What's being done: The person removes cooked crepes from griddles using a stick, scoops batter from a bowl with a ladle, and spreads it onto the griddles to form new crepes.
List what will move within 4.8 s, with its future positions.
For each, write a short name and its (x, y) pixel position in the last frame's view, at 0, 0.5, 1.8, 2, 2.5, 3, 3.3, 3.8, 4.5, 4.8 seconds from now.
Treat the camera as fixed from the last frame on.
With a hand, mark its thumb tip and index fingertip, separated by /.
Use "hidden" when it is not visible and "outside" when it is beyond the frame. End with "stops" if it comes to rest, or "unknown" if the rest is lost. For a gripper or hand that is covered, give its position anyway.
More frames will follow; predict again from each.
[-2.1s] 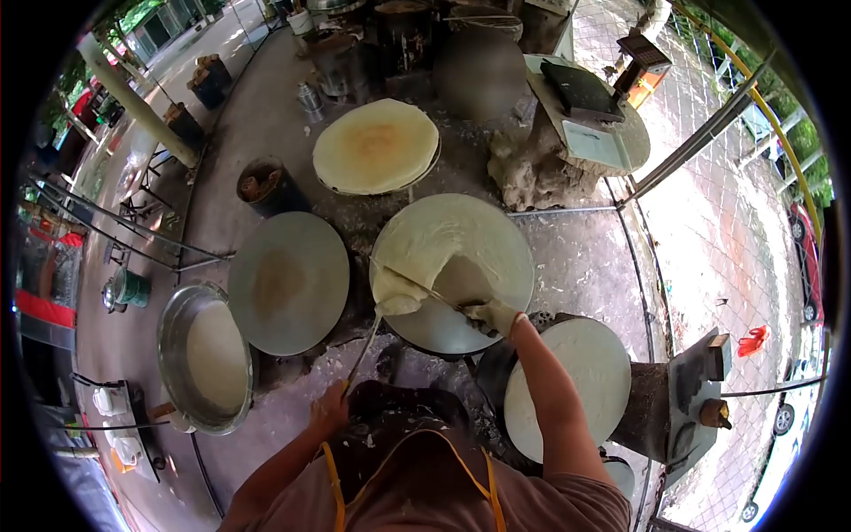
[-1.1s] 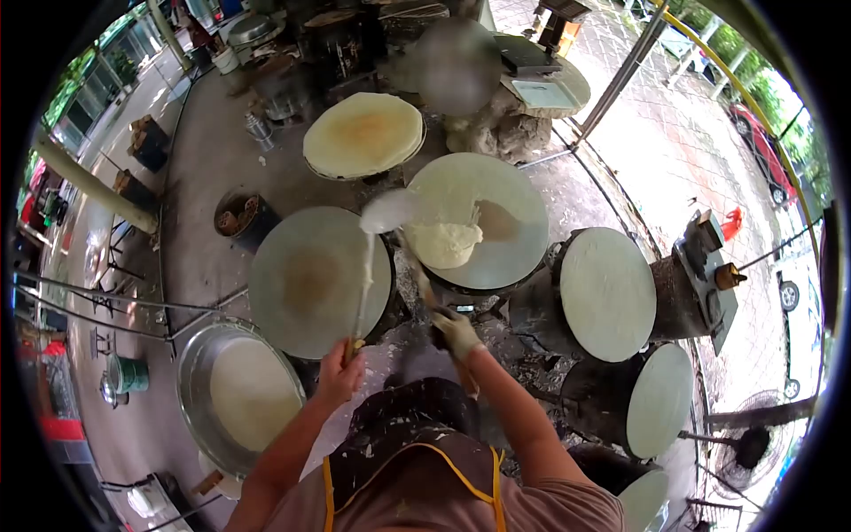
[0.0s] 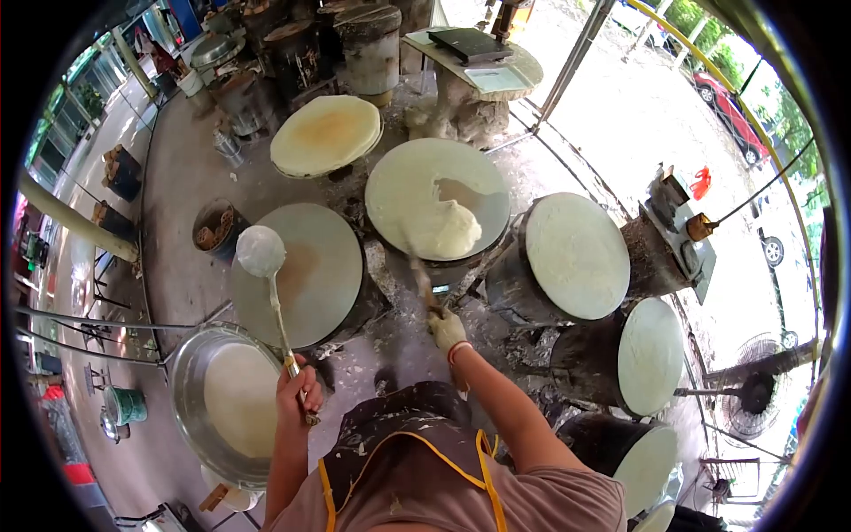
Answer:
long-handled metal ladle: (277, 313) (403, 296) (409, 276) (423, 284) (429, 237) (436, 220) (389, 266) (300, 242) (244, 245) (234, 256)
long flat spreading stick with wooden handle: (425, 290) (495, 234) (480, 208) (484, 216) (506, 238) (481, 235) (491, 234) (371, 249) (301, 266) (290, 266)
left hand: (300, 371)/(303, 360) (425, 363)/(421, 351) (416, 327)/(413, 322) (428, 325)/(428, 325) (446, 275)/(440, 281) (443, 269)/(440, 274) (407, 305)/(405, 317) (314, 287)/(310, 286) (243, 302)/(235, 283) (226, 314)/(219, 290)
right hand: (435, 306)/(437, 309) (499, 260)/(501, 261) (496, 227)/(492, 224) (493, 230)/(487, 227) (505, 259)/(498, 260) (490, 254)/(486, 247) (493, 255)/(490, 248) (378, 278)/(378, 266) (308, 275)/(311, 271) (299, 278)/(304, 275)

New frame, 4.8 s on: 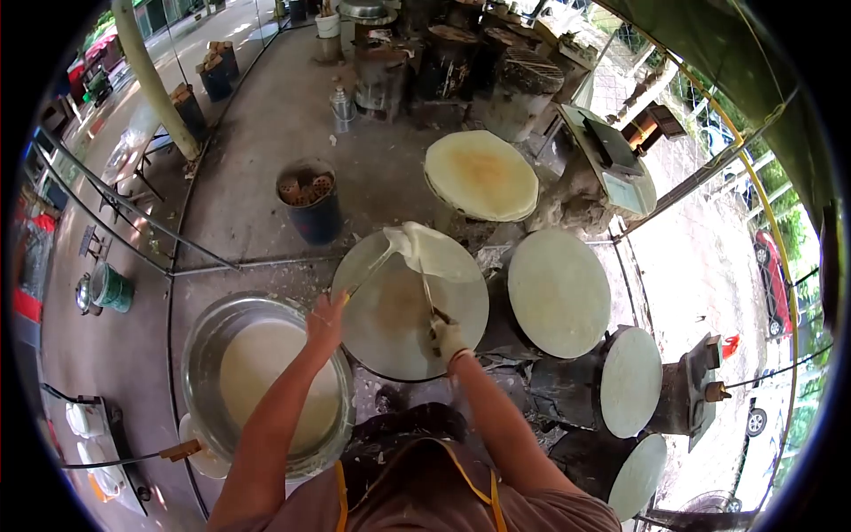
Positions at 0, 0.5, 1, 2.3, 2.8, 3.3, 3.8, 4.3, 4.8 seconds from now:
long-handled metal ladle: (376, 263) (333, 297) (323, 309) (325, 430) (328, 442) (273, 474) (276, 477) (322, 479) (420, 456)
long flat spreading stick with wooden handle: (431, 303) (456, 302) (411, 303) (468, 289) (465, 341) (378, 395) (404, 397) (434, 390) (482, 360)
left hand: (335, 317)/(341, 289) (297, 351)/(306, 324) (321, 378)/(313, 356) (370, 459)/(360, 449) (361, 475)/(355, 464) (294, 510)/(294, 499) (292, 515)/(294, 508) (341, 515)/(340, 505) (434, 494)/(433, 483)
right hand: (439, 322)/(439, 318) (457, 317)/(456, 311) (432, 314)/(430, 308) (475, 292)/(475, 296) (476, 339)/(474, 342) (375, 416)/(379, 410) (387, 424)/(392, 419) (434, 423)/(434, 415) (492, 386)/(493, 383)

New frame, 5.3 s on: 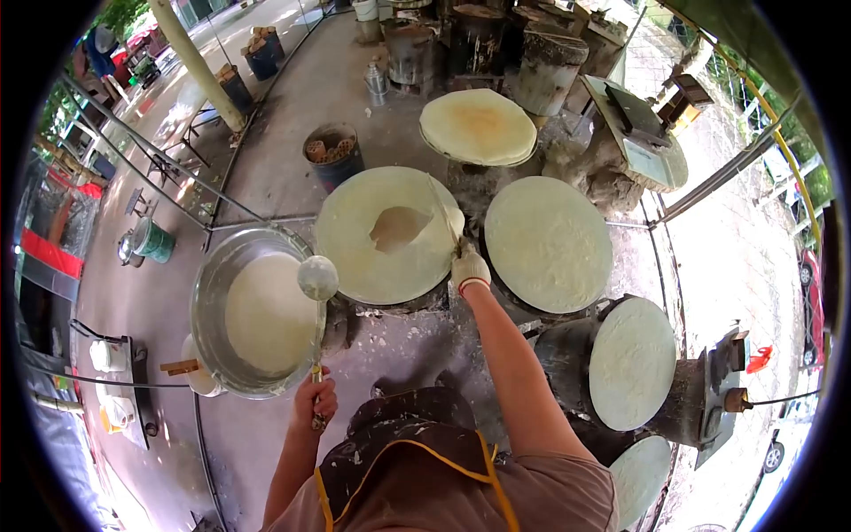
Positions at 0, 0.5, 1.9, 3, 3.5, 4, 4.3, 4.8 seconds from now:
long-handled metal ladle: (319, 332) (299, 321) (355, 293) (498, 491) outside outside outside outside
long flat spreading stick with wooden handle: (453, 237) (451, 269) (411, 320) outside outside outside outside outside
left hand: (322, 382)/(325, 370) (299, 366)/(304, 357) (365, 329)/(362, 333) (467, 502)/(470, 503) outside outside outside outside
right hand: (455, 257)/(460, 248) (443, 286)/(445, 278) (421, 330)/(419, 329) outside outside outside outside outside

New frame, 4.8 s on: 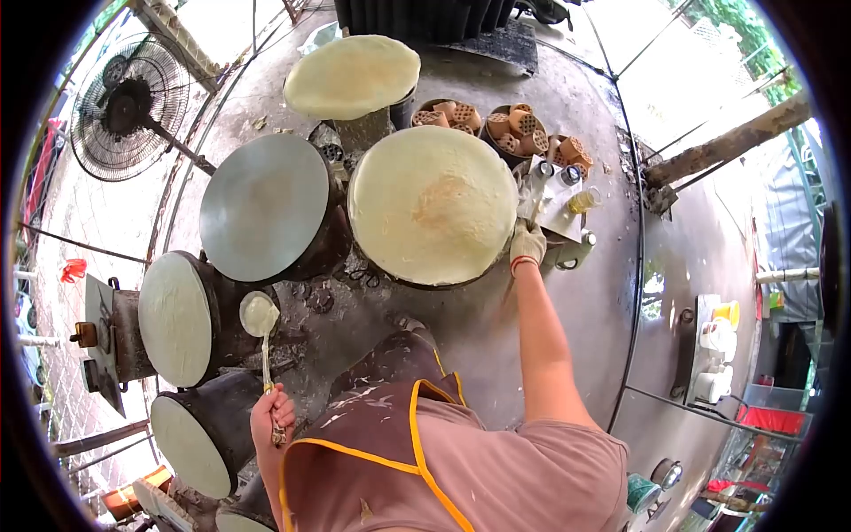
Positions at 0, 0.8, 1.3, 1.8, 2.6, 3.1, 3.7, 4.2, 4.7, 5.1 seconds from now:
long-handled metal ladle: (266, 359) (266, 350) (267, 356) (268, 362) (249, 358) (248, 368) (291, 460) (343, 495) (347, 465) (344, 456)
long flat spreading stick with wooden handle: (531, 219) (496, 121) (507, 165) (479, 93) (332, 73) (307, 108) (335, 494) (385, 501) (382, 475) (377, 466)
large round crepe with browned center: (432, 205) (434, 206) (433, 208) (423, 188) (346, 57) (347, 75) stops
right hand: (519, 218)/(522, 221) (497, 141)/(500, 145) (506, 186)/(511, 187) (477, 150)/(481, 145) (338, 68)/(341, 70) (317, 113)/(314, 106) (343, 485)/(308, 481) (395, 365)/(398, 367) (411, 284)/(409, 290) (406, 282)/(408, 289)

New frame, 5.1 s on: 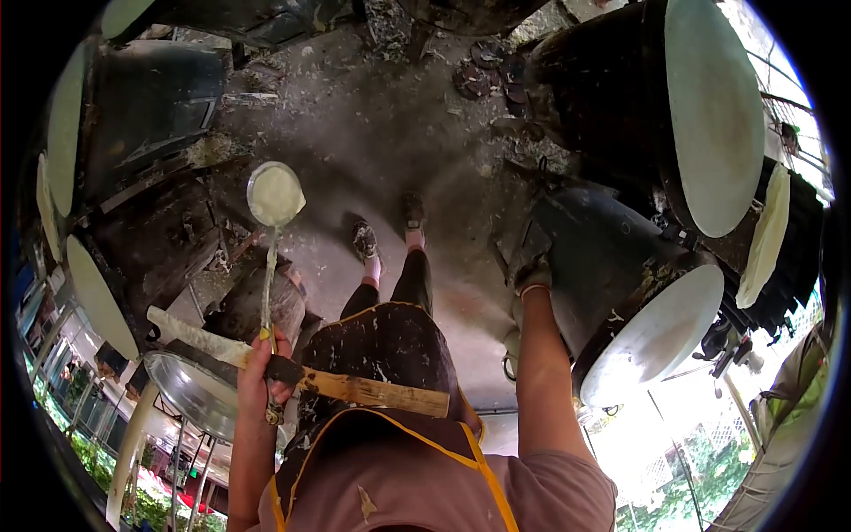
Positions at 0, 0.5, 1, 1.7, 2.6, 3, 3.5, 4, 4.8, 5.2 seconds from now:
long-handled metal ladle: (270, 275) (266, 282) (162, 334) (257, 438) (223, 425) (175, 484) (157, 495) outside (659, 409) (699, 365)
long flat spreading stick with wooden handle: (295, 374) (292, 379) (200, 403) (196, 410) (199, 410) (177, 464) (143, 463) (448, 471) (617, 435) (625, 422)
left hand: (260, 339)/(280, 334) (260, 346)/(276, 341) (207, 389)/(221, 391) (276, 444)/(279, 443) (235, 428)/(239, 428) (187, 489)/(192, 492) (174, 502)/(176, 501) outside (625, 421)/(632, 411) (682, 358)/(688, 352)
right hand: (545, 255)/(539, 263) (541, 254)/(534, 263) (236, 421)/(219, 376) (195, 418)/(195, 402) (201, 413)/(207, 411) (175, 467)/(177, 460) (151, 472)/(146, 459) (470, 485)/(467, 473) (596, 446)/(604, 439) (614, 425)/(619, 417)

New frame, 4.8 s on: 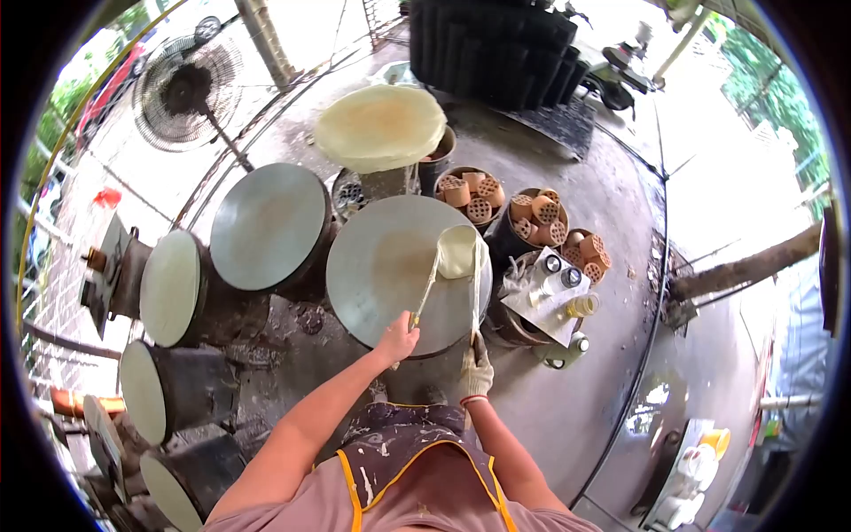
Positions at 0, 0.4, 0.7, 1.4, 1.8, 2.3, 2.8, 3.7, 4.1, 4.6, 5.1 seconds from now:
long-handled metal ladle: (431, 282) (391, 244) (368, 225) (311, 256) (299, 271) (282, 272) (330, 330) (345, 363) (278, 354) (197, 385) (199, 414)
long flat spreading stick with wooden handle: (476, 319) (462, 311) (448, 306) (435, 289) (411, 273) (404, 289) (471, 288) (428, 336) (338, 369) (353, 372) (372, 388)
left hand: (416, 327)/(410, 319) (360, 278)/(363, 269) (339, 268)/(338, 255) (271, 293)/(282, 270) (271, 322)/(271, 302) (294, 329)/(292, 326) (327, 393)/(319, 383) (333, 422)/(326, 410) (276, 417)/(273, 408) (214, 438)/(215, 431) (214, 450)/(219, 439)
right hand: (474, 347)/(480, 333) (448, 328)/(455, 318) (432, 316)/(439, 307) (426, 303)/(431, 295) (417, 292)/(418, 284) (418, 292)/(416, 290) (465, 285)/(460, 287) (443, 346)/(439, 339) (344, 384)/(343, 375) (343, 380)/(348, 376) (377, 399)/(381, 397)

